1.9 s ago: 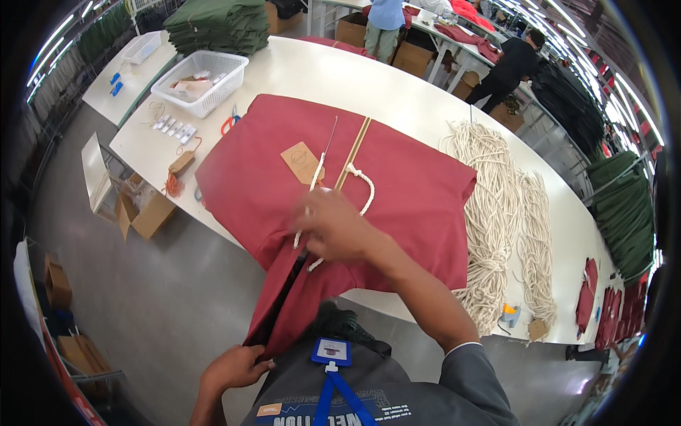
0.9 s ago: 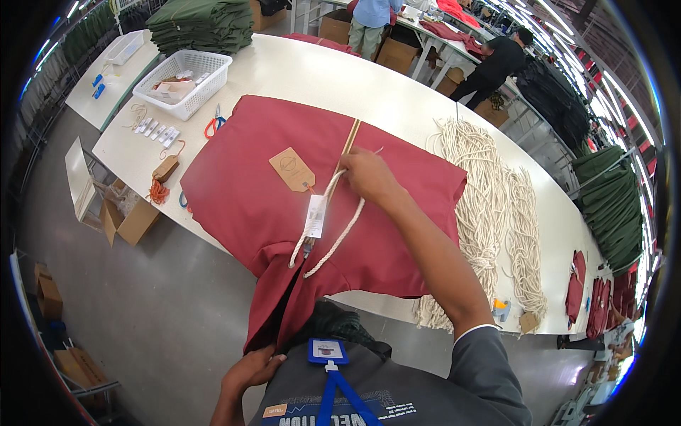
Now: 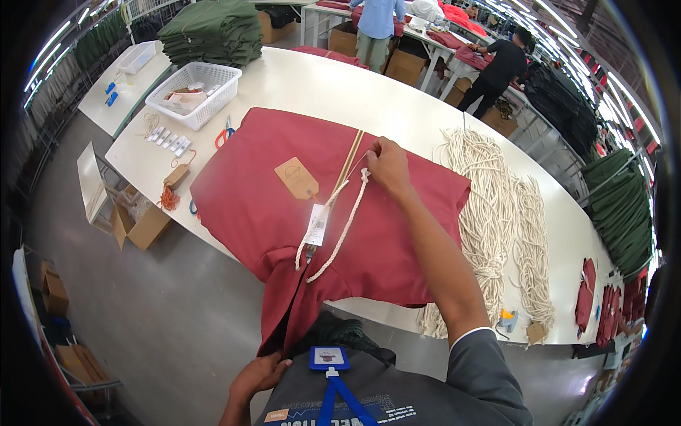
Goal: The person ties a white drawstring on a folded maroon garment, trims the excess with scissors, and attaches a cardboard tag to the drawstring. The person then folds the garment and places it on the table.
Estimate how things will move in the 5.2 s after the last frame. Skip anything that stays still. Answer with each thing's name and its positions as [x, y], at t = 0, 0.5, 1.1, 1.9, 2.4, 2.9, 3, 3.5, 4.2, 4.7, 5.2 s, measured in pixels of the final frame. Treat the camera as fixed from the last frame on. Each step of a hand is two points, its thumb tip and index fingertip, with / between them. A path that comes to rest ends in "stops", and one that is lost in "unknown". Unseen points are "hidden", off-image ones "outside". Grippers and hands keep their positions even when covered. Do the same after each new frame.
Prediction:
white drawstring: [321, 215] [325, 210] [329, 210] [357, 233] [374, 238] [352, 246] [366, 240] [379, 238] [353, 235] [344, 231] [376, 286]
thin metal threading needle: [362, 159] [358, 150] [366, 144] [403, 180] [412, 176] [541, 148] [536, 164] [502, 237] [454, 306] [426, 308] [442, 333]
left hand: [290, 362]/[280, 364] [288, 359]/[280, 365] [277, 351]/[271, 343] [361, 237]/[360, 232] [374, 244]/[376, 251] [353, 252]/[356, 252] [362, 247]/[368, 250] [377, 243]/[380, 249] [356, 225]/[360, 242] [346, 225]/[348, 240] [387, 297]/[385, 294]
right hand: [369, 151]/[372, 148] [361, 140]/[365, 149] [360, 133]/[363, 146] [405, 158]/[396, 167] [417, 149]/[401, 160] [539, 145]/[527, 149] [504, 159]/[492, 168] [396, 239]/[391, 233] [464, 304]/[451, 306] [415, 317]/[414, 317] [438, 331]/[431, 332]

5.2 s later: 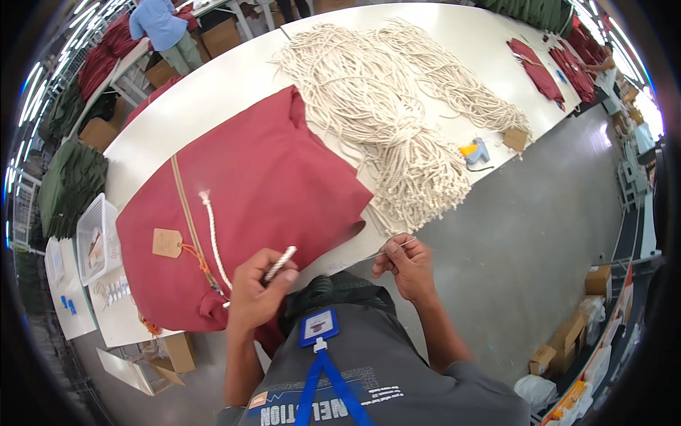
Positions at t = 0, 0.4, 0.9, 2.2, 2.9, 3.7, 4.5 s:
white drawstring: [273, 271] [284, 279] [297, 278] [250, 280] [258, 283] [225, 264] [243, 277]
thin metal threading needle: [381, 252] [354, 257] [355, 262] hidden hidden hidden hidden
left hand: [292, 270]/[290, 267] [305, 279]/[307, 274] [308, 278]/[312, 268] [253, 276]/[264, 275] [261, 284]/[267, 284] [215, 265]/[223, 261] [253, 267]/[255, 264]
right hand: [389, 243]/[385, 248] [356, 248]/[352, 255] [350, 258]/[343, 261] [350, 276]/[343, 269] [273, 279]/[265, 271] [250, 278]/[247, 272] [245, 265]/[246, 261]

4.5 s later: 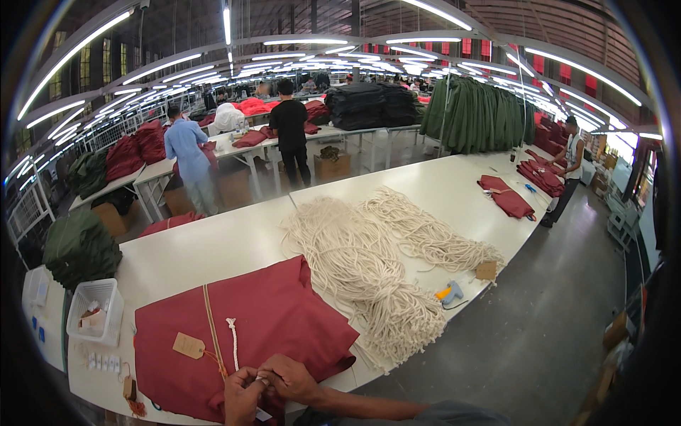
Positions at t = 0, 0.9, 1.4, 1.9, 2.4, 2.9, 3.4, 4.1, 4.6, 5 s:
white drawstring: [256, 380] [255, 378] [251, 371] [249, 366] [242, 368] [248, 384] [238, 374] [243, 372] [240, 374] [253, 393]
left hand: [265, 376]/[266, 374] [264, 378]/[258, 370] [251, 367]/[250, 362] [249, 363]/[247, 363] [237, 370]/[241, 367] [242, 381]/[243, 380] [240, 379]/[237, 375] [238, 373]/[241, 372] [240, 379]/[241, 373] [256, 391]/[255, 393]
right hand: [261, 371]/[262, 369] [260, 371]/[265, 370] [258, 356]/[264, 363] [257, 359]/[254, 363] [245, 362]/[246, 367] [243, 370]/[242, 372] [245, 374]/[241, 368] [248, 368]/[249, 366] [261, 368]/[253, 355] [267, 392]/[252, 382]

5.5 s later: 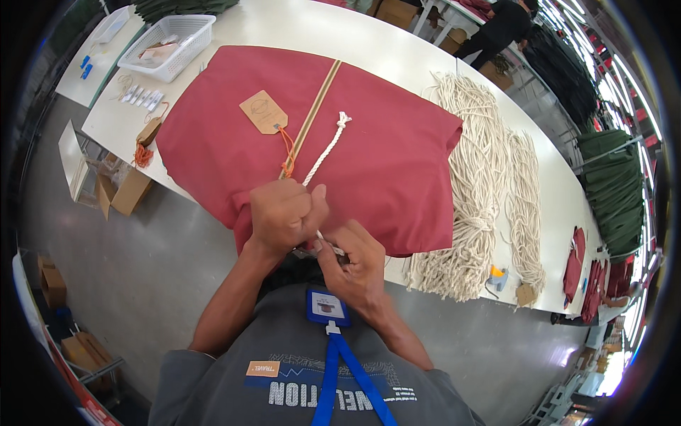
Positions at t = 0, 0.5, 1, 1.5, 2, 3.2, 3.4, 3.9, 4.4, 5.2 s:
white drawstring: [325, 241] [342, 233] [333, 219] [333, 230] [312, 162] [394, 179] [391, 180] [381, 199] [376, 244] [291, 256]
left hand: [316, 186]/[299, 214] [348, 238]/[343, 233] [334, 223]/[332, 220] [335, 231]/[333, 229] [309, 145]/[313, 158] [384, 177]/[386, 171] [389, 181]/[390, 180] [375, 197]/[373, 198] [386, 242]/[375, 245] [309, 328]/[309, 325]
right hand: [317, 242]/[324, 240] [352, 239]/[359, 216] [400, 227]/[407, 212] [346, 240]/[349, 233] [370, 197]/[376, 175] [389, 182]/[393, 172] [396, 191]/[398, 180] [394, 208]/[392, 197] [401, 263]/[402, 259] [312, 333]/[322, 327]

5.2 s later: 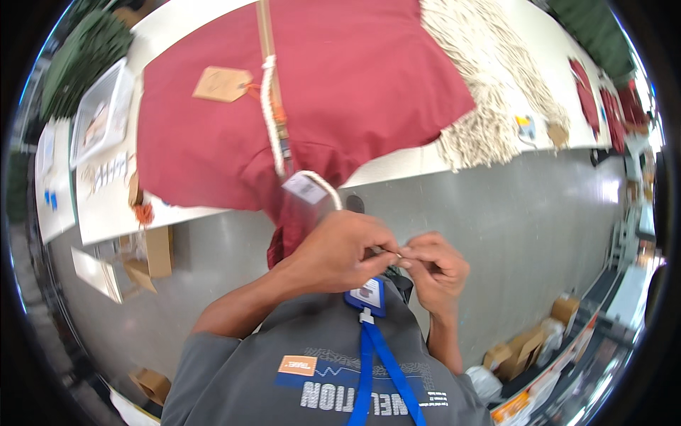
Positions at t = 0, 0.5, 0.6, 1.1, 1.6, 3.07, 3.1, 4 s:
white drawstring: [332, 197] [302, 184] [280, 176] [349, 161] [332, 172] [289, 170] stops
large scissors with blue and orange handles: hidden [150, 202] [150, 202] [182, 177] [152, 188] [378, 284] [378, 284] [380, 295]
left hand: [391, 258]/[389, 255] [295, 205]/[303, 204] [277, 199]/[280, 183] [311, 272]/[325, 262] [290, 264]/[301, 257] [393, 247]/[394, 239] [393, 248]/[393, 240] [394, 257]/[392, 253]
right hand: [397, 261]/[403, 249] [270, 194]/[263, 189] [209, 212]/[197, 207] [185, 192]/[195, 182] [153, 194]/[159, 200] [340, 289]/[374, 276] [340, 288]/[373, 277] [350, 293]/[371, 305]

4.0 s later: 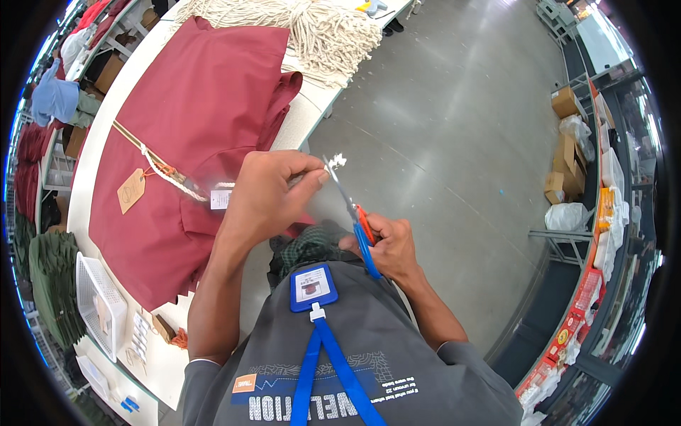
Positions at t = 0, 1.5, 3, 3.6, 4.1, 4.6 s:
maroon hooded jacket: [186, 154] [186, 154] [186, 154] [195, 169] [187, 169] [165, 155]
white drawstring: [202, 198] [156, 177] stops
large scissors with blue and orange handles: [356, 218] [344, 195] [176, 307] stops
left hand: [318, 175]/[315, 174] [121, 151]/[122, 152] [165, 298]/[163, 300] [206, 247]/[212, 237] [200, 250]/[208, 241] [75, 216]/[85, 206]
right hand: [339, 241]/[367, 235] [346, 210]/[350, 208] [268, 122]/[281, 122] [254, 113]/[258, 125] [252, 113]/[259, 125] [132, 58]/[127, 78]

